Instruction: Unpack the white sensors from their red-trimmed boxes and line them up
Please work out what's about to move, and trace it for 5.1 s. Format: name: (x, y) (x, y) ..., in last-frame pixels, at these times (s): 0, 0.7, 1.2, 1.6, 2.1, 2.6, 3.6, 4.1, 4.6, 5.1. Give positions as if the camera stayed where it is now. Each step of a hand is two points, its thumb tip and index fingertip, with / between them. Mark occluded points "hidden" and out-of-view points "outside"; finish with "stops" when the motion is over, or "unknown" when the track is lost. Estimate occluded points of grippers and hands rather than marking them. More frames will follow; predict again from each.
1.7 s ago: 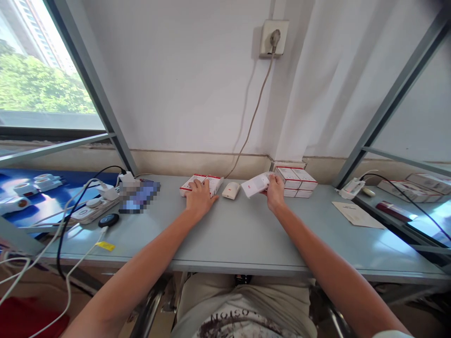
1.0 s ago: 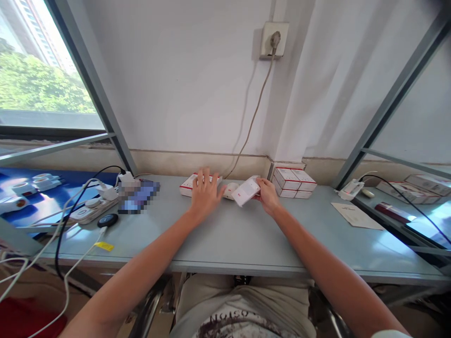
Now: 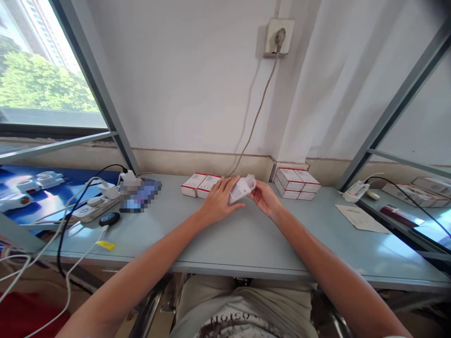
white sensor: (240, 190) (236, 187) (236, 188) (233, 187) (233, 190) (244, 182) (259, 178) (254, 179) (255, 183) (255, 187)
clear plastic bag: (242, 188) (239, 186) (239, 187) (237, 187) (238, 191) (235, 191) (245, 210) (243, 210) (242, 212) (235, 217)
left hand: (243, 202)/(240, 178) (238, 196)/(236, 177) (239, 197)/(235, 178) (236, 195)/(233, 174) (241, 196)/(234, 177) (239, 195)/(234, 182) (237, 215)/(239, 199) (242, 222)/(240, 203) (239, 215)/(244, 204) (232, 235)/(238, 213)
right hand: (250, 181)/(249, 181) (255, 177)/(252, 179) (249, 181)/(247, 181) (245, 183)/(247, 191) (242, 186)/(246, 195) (257, 176)/(261, 185) (272, 177)/(272, 183) (267, 176)/(269, 183) (267, 178)/(268, 184) (266, 183)/(268, 187)

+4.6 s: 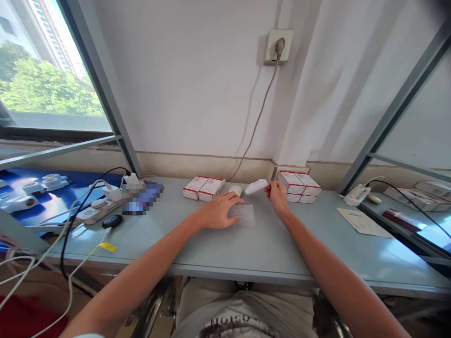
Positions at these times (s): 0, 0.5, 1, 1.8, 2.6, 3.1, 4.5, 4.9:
white sensor: (256, 187) (256, 190) (250, 191) stops
clear plastic bag: (244, 215) (229, 220) (215, 226) stops
left hand: (240, 218)/(246, 207) (233, 239)/(239, 216) (232, 200)/(241, 193) (236, 236)/(244, 212) (234, 213)/(234, 206) (219, 189)/(216, 182) (215, 188)/(216, 181) (216, 188)/(216, 182)
right hand: (268, 181)/(269, 188) (267, 187)/(269, 191) (254, 192)/(254, 187) (252, 196)/(250, 183) (254, 197)/(248, 185) (254, 198)/(249, 185) (251, 196)/(249, 184) (251, 196)/(249, 184)

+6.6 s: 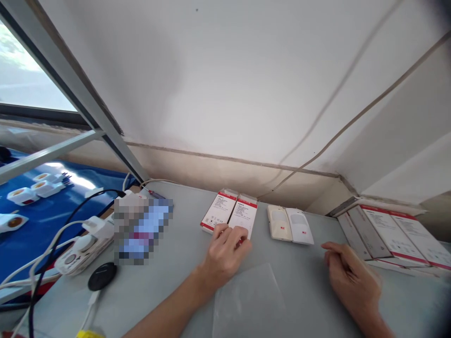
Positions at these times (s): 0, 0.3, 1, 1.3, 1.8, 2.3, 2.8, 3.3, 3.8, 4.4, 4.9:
red-trimmed white box: (425, 240) (425, 240) (425, 240) (425, 240) (425, 240) (425, 240) (425, 240) (427, 241) outside outside outside
left hand: (237, 236)/(243, 254) (237, 241)/(244, 261) (235, 247)/(243, 262) (237, 247)/(242, 268) (242, 256)/(246, 280) (242, 257)/(247, 282) (250, 263)/(252, 290) (249, 263)/(253, 285) (246, 266)/(253, 287) (245, 266)/(257, 280) (256, 266)/(268, 276)
right hand: (333, 252)/(324, 247) (341, 249)/(334, 237) (338, 258)/(320, 250) (336, 255)/(318, 251) (334, 254)/(318, 250) (348, 254)/(335, 245) (402, 242)/outside (406, 241)/(435, 242) unknown

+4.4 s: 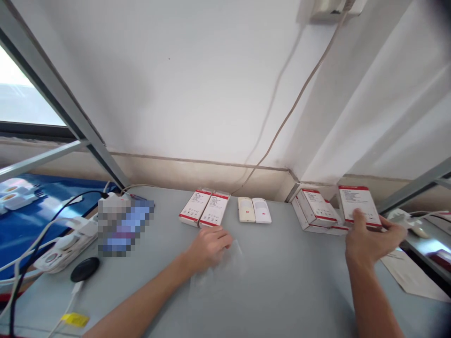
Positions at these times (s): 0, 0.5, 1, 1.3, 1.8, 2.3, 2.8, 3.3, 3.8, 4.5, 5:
red-trimmed white box: (359, 207) (357, 209) (350, 219) (351, 221) (356, 231) stops
red-trimmed white box: (316, 207) (316, 207) (316, 207) (316, 207) (313, 207) (261, 216) (254, 226) (257, 234) (256, 228) stops
left hand: (215, 242)/(224, 249) (223, 238)/(233, 245) (225, 282)/(230, 273) (235, 268)/(231, 265) (245, 243)/(240, 245) (258, 233)/(258, 217) (249, 225)/(244, 211) (254, 237)/(248, 216) (256, 247)/(251, 218) (244, 231)/(244, 211) (246, 233)/(244, 210)
right hand: (353, 213)/(374, 218) (361, 213)/(372, 220) (351, 217)/(358, 216) (356, 219)/(358, 217) (307, 213)/(315, 202) (265, 235)/(269, 215) (273, 226)/(273, 206) (283, 221)/(268, 225) (278, 213)/(276, 207) (274, 227)/(273, 220) (275, 225)/(266, 220)

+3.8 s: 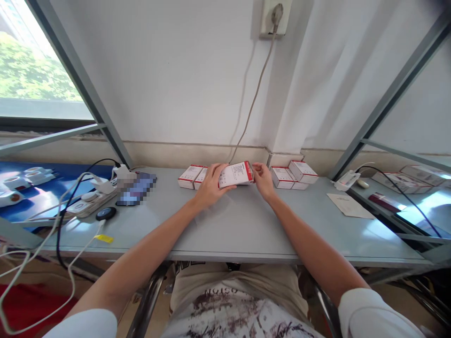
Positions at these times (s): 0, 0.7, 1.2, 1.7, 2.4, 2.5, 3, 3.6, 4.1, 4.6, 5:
red-trimmed white box: (235, 175) (232, 171) (232, 171) (234, 175) (221, 165) (210, 155) (190, 164) stops
white sensor: hidden hidden hidden hidden (247, 163) (251, 163) (258, 165) (252, 165) (232, 176) (228, 176) (227, 178)
clear plastic bag: hidden hidden hidden hidden (248, 163) (252, 163) (259, 165) (254, 165) (234, 174) (231, 175) (230, 177)
left hand: (236, 185)/(230, 164) (227, 179)/(225, 160) (229, 180)/(226, 160) (231, 183)/(230, 163) (220, 174)/(214, 156) (209, 165)/(201, 151) (194, 170)/(180, 163) (203, 167)/(188, 154) (234, 185)/(232, 167) stops
right hand: (252, 166)/(252, 166) (247, 171)/(247, 168) (247, 167)/(243, 170) (245, 171)/(245, 174) (256, 160)/(254, 166) (261, 159)/(260, 165) (268, 163)/(265, 167) (263, 161)/(261, 167) (242, 167)/(240, 173) (237, 170)/(238, 173) (238, 173)/(247, 173)

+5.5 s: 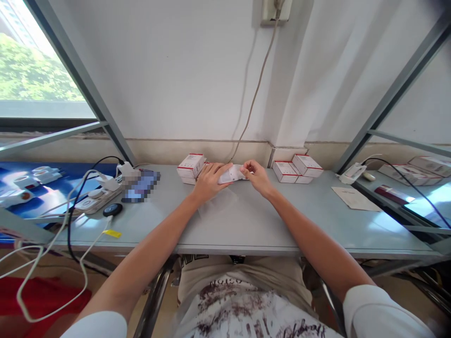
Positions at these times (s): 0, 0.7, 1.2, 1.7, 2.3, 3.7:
white sensor: (230, 175) (225, 173) (227, 176) (229, 172) (248, 161) (239, 170)
clear plastic bag: (233, 174) (230, 171) (231, 175) (231, 172) (224, 182) (210, 209)
left hand: (232, 181)/(233, 165) (229, 178)/(227, 162) (232, 181)/(232, 163) (233, 179)/(233, 160) (223, 192)/(220, 177) (238, 180)/(234, 160)
right hand: (240, 167)/(245, 170) (240, 169)/(238, 172) (240, 173)/(235, 174) (242, 166)/(245, 177) (263, 157)/(261, 167) (253, 161)/(253, 171)

